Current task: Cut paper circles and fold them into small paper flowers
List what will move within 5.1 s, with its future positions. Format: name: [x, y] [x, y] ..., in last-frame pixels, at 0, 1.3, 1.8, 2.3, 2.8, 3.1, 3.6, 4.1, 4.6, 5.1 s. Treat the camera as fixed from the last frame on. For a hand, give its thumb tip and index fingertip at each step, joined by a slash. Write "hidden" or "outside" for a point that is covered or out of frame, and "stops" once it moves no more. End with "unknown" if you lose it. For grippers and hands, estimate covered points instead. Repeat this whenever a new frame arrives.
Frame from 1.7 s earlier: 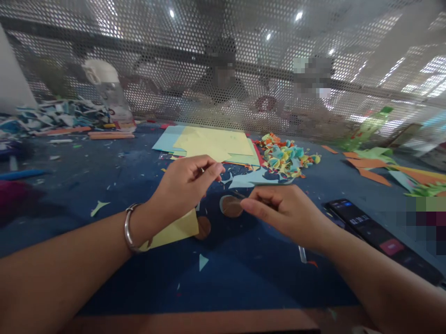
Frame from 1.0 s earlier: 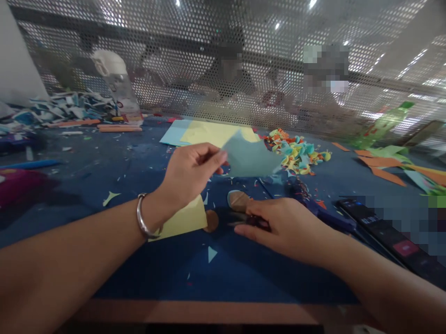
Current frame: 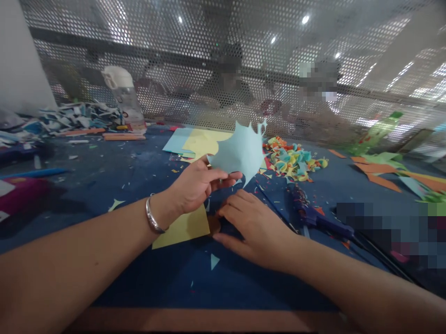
light blue paper scrap with scalloped edges: [241, 153] [250, 172] [247, 176] stops
large yellow paper sheet with cut-out edges: [203, 146] [203, 146] [203, 146] [211, 140] [213, 137] [215, 144] [216, 151] [216, 145] [226, 145] [223, 157]
brown cardboard disc: [213, 224] [222, 212] [237, 206] [240, 198] [253, 181] [252, 185] [248, 189] [250, 187] [255, 183] [253, 187]
left hand: [231, 174]/[228, 162] [228, 188]/[224, 168] [203, 166]/[200, 157] [203, 162]/[198, 157] [225, 155]/[226, 168] [205, 155]/[203, 152] [214, 149]/[213, 142] [205, 143]/[206, 139] [209, 146]/[210, 144] [215, 163]/[210, 162]
right hand: [215, 236]/[220, 223] [234, 215]/[234, 215] [245, 207]/[245, 205] [246, 196]/[249, 197] [257, 177]/[261, 180] [255, 182]/[259, 184] [253, 187]/[256, 188] [255, 185]/[257, 185] [259, 181]/[261, 183] [255, 181]/[259, 185]

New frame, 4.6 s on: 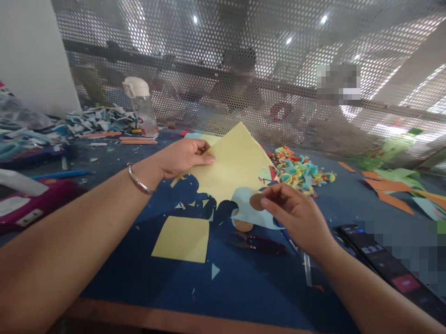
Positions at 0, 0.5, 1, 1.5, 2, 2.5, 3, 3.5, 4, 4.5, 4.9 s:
large yellow paper sheet with cut-out edges: [232, 168] [230, 181] [252, 185] [241, 165] [245, 165] [241, 170] [235, 168] stops
brown cardboard disc: [258, 201] [255, 205] [272, 190] [270, 191] [264, 195] [261, 199] [255, 195] [252, 194] [252, 193] [257, 193] [257, 194]
left hand: [217, 161]/[217, 159] [221, 179]/[217, 177] [269, 241]/[236, 256] [248, 177]/[255, 185] [248, 181]/[259, 189] [264, 195]/[260, 210] [258, 196]/[249, 204] [255, 194]/[246, 206] [257, 194]/[252, 200] [257, 186]/[255, 184] [256, 187]/[256, 187]
right hand: [262, 199]/[264, 201] [257, 199]/[262, 202] [276, 186]/[279, 188] [279, 185]/[281, 188] [268, 191]/[270, 194] [264, 194]/[268, 199] [267, 190]/[272, 205] [263, 193]/[264, 205] [261, 194]/[261, 207] [264, 194]/[265, 204] [262, 194]/[264, 204]

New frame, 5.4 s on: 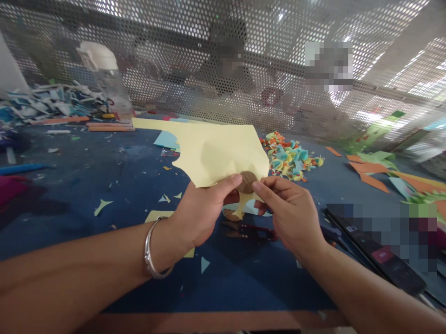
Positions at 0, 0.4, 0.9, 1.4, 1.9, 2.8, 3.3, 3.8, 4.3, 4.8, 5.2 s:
large yellow paper sheet with cut-out edges: [220, 153] [221, 153] [197, 146] [197, 147] [203, 152] [212, 161] [217, 153] [222, 145] [233, 124] [259, 118] [277, 122]
brown cardboard disc: [247, 183] [248, 182] [223, 168] [225, 166] [230, 171] [243, 179] [242, 179] [242, 180] [239, 178] [241, 180] [242, 180]
small dark thread snips: [251, 232] [251, 232] [251, 232] [252, 220] [259, 180] [261, 184] stops
left hand: [247, 174]/[246, 173] [250, 175]/[249, 175] [229, 168]/[222, 172] [227, 165]/[225, 167] [235, 168]/[231, 171] [248, 178]/[241, 174] [246, 178]/[240, 176] [247, 175]/[241, 180] [244, 178]/[236, 185] [247, 181]/[237, 194] [246, 180]/[236, 195]
right hand: [252, 182]/[254, 190] [252, 184]/[255, 192] [251, 221]/[254, 221] [253, 224]/[252, 226] [264, 183]/[267, 194] [264, 180]/[272, 205] [265, 184]/[263, 200] [267, 182]/[264, 200] [267, 181]/[265, 202] stops

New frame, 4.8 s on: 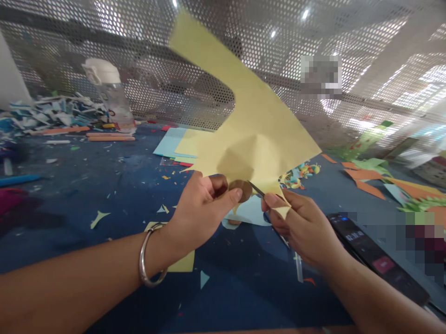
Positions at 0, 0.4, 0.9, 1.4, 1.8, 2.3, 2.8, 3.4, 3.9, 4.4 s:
large yellow paper sheet with cut-out edges: [256, 133] [274, 137] [282, 162] [294, 166] [273, 160] [250, 176] [254, 183] [261, 185] [255, 184] [257, 181]
brown cardboard disc: [240, 191] [241, 192] [243, 194] [245, 198] [246, 201] [244, 211] [240, 220] [239, 224] [236, 218] [241, 219]
small dark thread snips: [262, 193] [262, 194] [263, 196] [264, 197] [263, 199] [262, 207] [260, 214] [258, 217] [258, 215] [254, 209]
left hand: [246, 192]/[237, 206] [245, 191]/[235, 207] [248, 195]/[244, 192] [253, 196]/[238, 186] [254, 204]/[245, 177] [249, 216]/[243, 184] [241, 225]/[247, 192] [248, 231]/[251, 196] [245, 225]/[245, 194] [252, 225]/[247, 192]
right hand: [265, 193]/[267, 214] [268, 195]/[267, 213] [268, 197]/[270, 215] [268, 196]/[271, 216] [266, 199]/[269, 219] [265, 206]/[275, 226] [263, 217]/[270, 230] [261, 219]/[266, 232] [259, 222]/[268, 230] [249, 219]/[254, 223]

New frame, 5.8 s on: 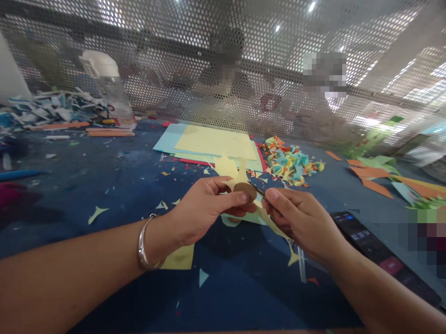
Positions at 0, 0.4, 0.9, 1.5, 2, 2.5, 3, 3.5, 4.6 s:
large yellow paper sheet with cut-out edges: [246, 190] [246, 189] [247, 189] [247, 193] [246, 192] [249, 192] [244, 194] [243, 196] [246, 205]
small dark thread snips: [263, 194] [263, 194] [262, 193] [263, 196] [264, 196] [264, 197] [263, 198] [263, 197] [262, 204]
left hand: [256, 195]/[253, 196] [256, 197]/[254, 197] [253, 198]/[250, 201] [256, 199]/[252, 204] [253, 202]/[252, 205] [251, 202]/[248, 207] [245, 204]/[247, 207] [247, 204]/[249, 209] [242, 207]/[254, 212]
right hand: [267, 189]/[268, 215] [266, 190]/[272, 218] [266, 193]/[274, 218] [268, 193]/[275, 219] [268, 195]/[277, 219] [269, 194]/[280, 220] [267, 195]/[276, 219] [268, 195]/[275, 220] [267, 200]/[279, 223]

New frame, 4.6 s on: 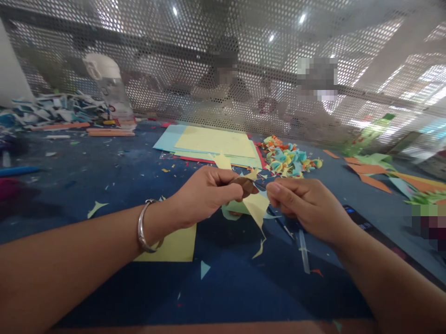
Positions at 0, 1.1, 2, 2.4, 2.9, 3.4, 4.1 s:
large yellow paper sheet with cut-out edges: [247, 193] [246, 200] [237, 192] [237, 192] [241, 172] [226, 164] [224, 187]
brown cardboard disc: [243, 187] [243, 191] [238, 230] [232, 228] stops
small dark thread snips: [262, 191] [261, 189] [269, 173] [270, 175] [272, 178] [265, 176] [267, 171]
left hand: [242, 194]/[255, 199] [243, 198]/[255, 204] [251, 225]/[246, 233] [248, 214]/[259, 208] [240, 189]/[253, 177] [217, 178]/[218, 181] [229, 189]/[218, 166]
right hand: [268, 185]/[280, 210] [265, 186]/[279, 211] [276, 173]/[278, 197] [274, 174]/[277, 197] [277, 173]/[280, 194] [268, 175]/[272, 194] [270, 174]/[276, 191]

